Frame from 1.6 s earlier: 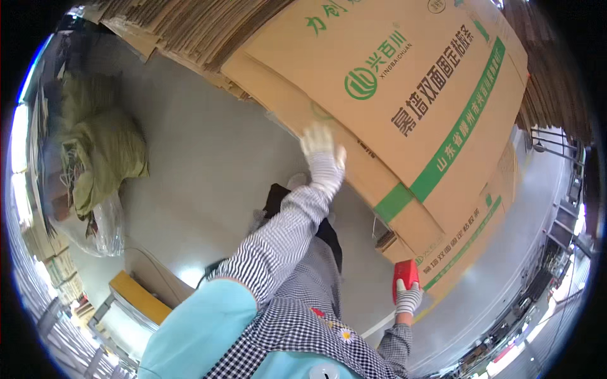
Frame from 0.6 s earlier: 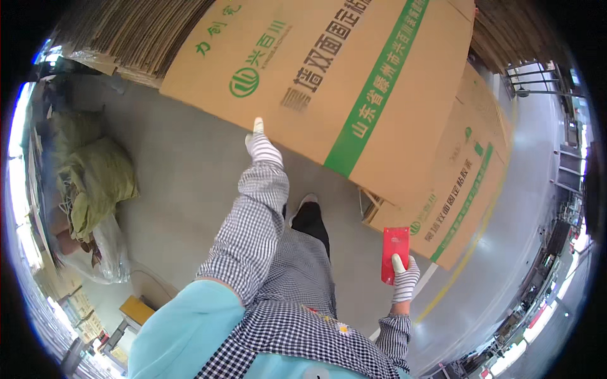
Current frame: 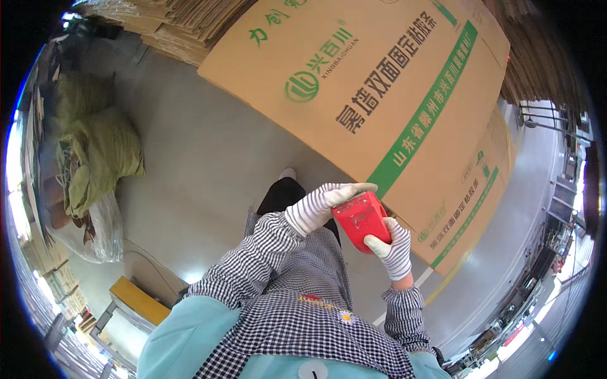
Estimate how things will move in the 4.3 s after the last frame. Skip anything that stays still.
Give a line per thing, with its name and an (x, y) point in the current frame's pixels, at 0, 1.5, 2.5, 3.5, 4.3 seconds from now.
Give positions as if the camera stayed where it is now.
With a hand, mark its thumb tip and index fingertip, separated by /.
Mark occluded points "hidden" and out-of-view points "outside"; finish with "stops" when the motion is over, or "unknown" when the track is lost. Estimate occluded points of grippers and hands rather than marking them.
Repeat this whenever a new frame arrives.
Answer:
red tape dispenser: (361, 221) (396, 208) (413, 174) (400, 246) (437, 316)
flattened printed cardboard box: (389, 81) (381, 74) (389, 74) (408, 51) (506, 40)
left hand: (343, 182)/(371, 190) (249, 94)/(252, 97) (314, 125)/(312, 121) (270, 102)/(283, 104) outside
right hand: (367, 237)/(375, 225) (387, 208)/(400, 215) (402, 186)/(418, 186) (412, 252)/(400, 241) (440, 329)/(440, 312)

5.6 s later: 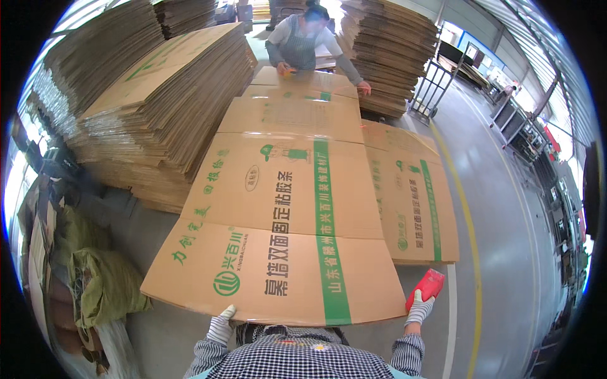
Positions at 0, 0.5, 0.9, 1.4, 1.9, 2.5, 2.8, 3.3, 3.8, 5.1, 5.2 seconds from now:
red tape dispenser: (427, 287) (425, 289) (425, 290) (423, 282) (386, 276) (385, 276) (383, 274) (386, 246) (385, 256) (416, 253) (407, 242)
flattened printed cardboard box: (280, 194) (284, 194) (284, 195) (283, 205) (294, 193) (293, 194) (291, 184) (283, 142) (277, 133) (268, 205) (268, 205)
flattened printed cardboard box: (299, 87) (299, 87) (299, 87) (299, 87) (299, 87) (299, 87) (299, 87) hidden hidden (286, 143) (282, 144)
left hand: (233, 307)/(235, 300) (231, 305)/(234, 300) (231, 306)/(233, 300) (230, 305)/(234, 298) (234, 303)/(240, 303) (240, 300)/(246, 299) (233, 295)/(240, 292) (251, 198)/(252, 203) (247, 186)/(245, 185) (307, 222)/(305, 208) (320, 224)/(317, 208)
right hand: (418, 290)/(432, 294) (416, 291)/(430, 297) (415, 292)/(429, 298) (408, 289)/(420, 292) (375, 290)/(392, 283) (374, 288)/(389, 284) (372, 287)/(388, 283) (375, 256)/(393, 252) (376, 261)/(391, 262) (418, 250)/(420, 251) (410, 236)/(411, 238)

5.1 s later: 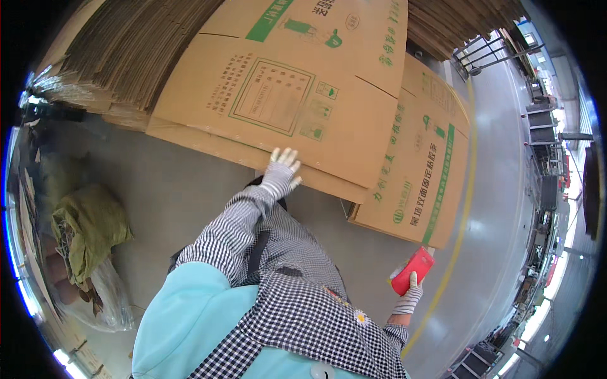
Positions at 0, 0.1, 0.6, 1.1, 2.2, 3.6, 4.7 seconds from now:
red tape dispenser: (413, 270) (409, 258) (372, 140) (285, 49) (335, 64) (316, 70) (296, 71)
flattened printed cardboard box: (294, 62) (288, 60) (277, 50) outside stops
left hand: (300, 184)/(301, 162) (315, 190)/(317, 167) (217, 138)/(205, 122) (242, 48)/(276, 57) (237, 40)/(241, 41) (228, 49)/(237, 54) (231, 51)/(220, 49)
right hand: (416, 271)/(418, 266) (415, 257)/(416, 252) (379, 138)/(371, 138) (290, 46)/(295, 52) (337, 58)/(346, 64) (318, 66)/(327, 69) (294, 66)/(309, 70)

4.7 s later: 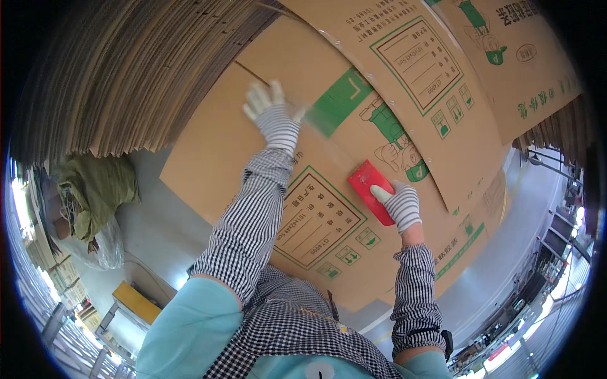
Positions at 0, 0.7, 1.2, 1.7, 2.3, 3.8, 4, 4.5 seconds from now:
red tape dispenser: (373, 190) (439, 228) (427, 301) (379, 289) hidden (285, 287) (273, 263) (307, 291)
flattened printed cardboard box: (455, 62) (455, 62) (458, 128) (359, 174) (343, 236) hidden hidden hidden
left hand: (298, 105)/(282, 92) (299, 101)/(307, 103) (375, 76)/(372, 81) (232, 226)/(233, 219) (253, 250)/(249, 236) unknown
right hand: (374, 189)/(388, 191) (407, 231)/(419, 226) (433, 298)/(428, 297) (379, 285)/(380, 285) (376, 289)/(374, 276) (289, 306)/(288, 290) (275, 278)/(279, 259) (309, 298)/(308, 290)

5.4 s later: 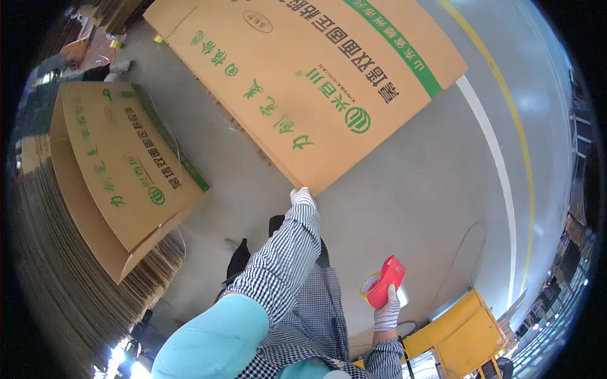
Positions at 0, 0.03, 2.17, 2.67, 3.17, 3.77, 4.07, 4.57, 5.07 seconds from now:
red tape dispenser: (384, 282) (388, 284) (283, 287) (357, 289) (223, 333) (194, 324) (190, 324) (194, 324) (169, 325)
flattened printed cardboard box: (308, 62) (315, 66) (119, 206) (139, 195) (132, 188) stops
flattened printed cardboard box: hidden hidden hidden (250, 238) (207, 233) stops
left hand: (318, 192)/(314, 191) (314, 191)/(312, 189) (146, 301)/(136, 296) (202, 269)/(210, 264) (180, 299)/(213, 288) (165, 321)/(170, 317) (174, 317)/(180, 314) (185, 318)/(194, 320) (167, 342)/(152, 308)
right hand: (402, 290)/(400, 283) (400, 289)/(399, 281) (268, 281)/(274, 265) (358, 294)/(360, 272) (229, 357)/(227, 319) (212, 342)/(190, 324) (204, 338)/(187, 331) (211, 335)/(194, 328) (194, 331)/(176, 325)

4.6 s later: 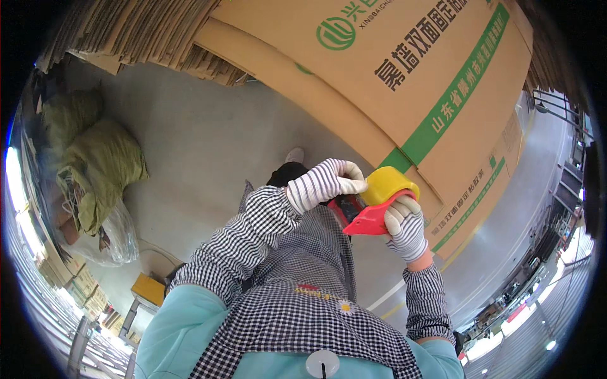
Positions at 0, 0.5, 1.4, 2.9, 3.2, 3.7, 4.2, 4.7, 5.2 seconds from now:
red tape dispenser: (376, 204) (382, 190) (374, 190) (408, 259) (393, 265) (393, 267) (399, 268) (364, 260) (312, 209)
flattened printed cardboard box: (413, 57) (413, 57) (413, 57) (413, 57) (413, 57) (413, 57) (365, 36) (390, 62) (390, 62)
flattened printed cardboard box: (332, 109) (332, 109) (324, 118) (320, 112) (338, 122) (338, 122) (338, 122) hidden hidden
left hand: (363, 186)/(358, 192) (354, 194)/(383, 155) (245, 69)/(245, 72) (247, 73)/(238, 73) (264, 85)/(247, 78) (391, 205)/(389, 201) (290, 95)/(289, 81) (342, 228)/(355, 215) (302, 170)/(311, 170)
right hand: (383, 226)/(382, 211) (383, 214)/(388, 198) (375, 203)/(392, 196) (410, 251)/(415, 261) (397, 260)/(395, 265) (400, 266)/(396, 265) (409, 275)/(401, 262) (366, 275)/(373, 263) (316, 228)/(331, 211)

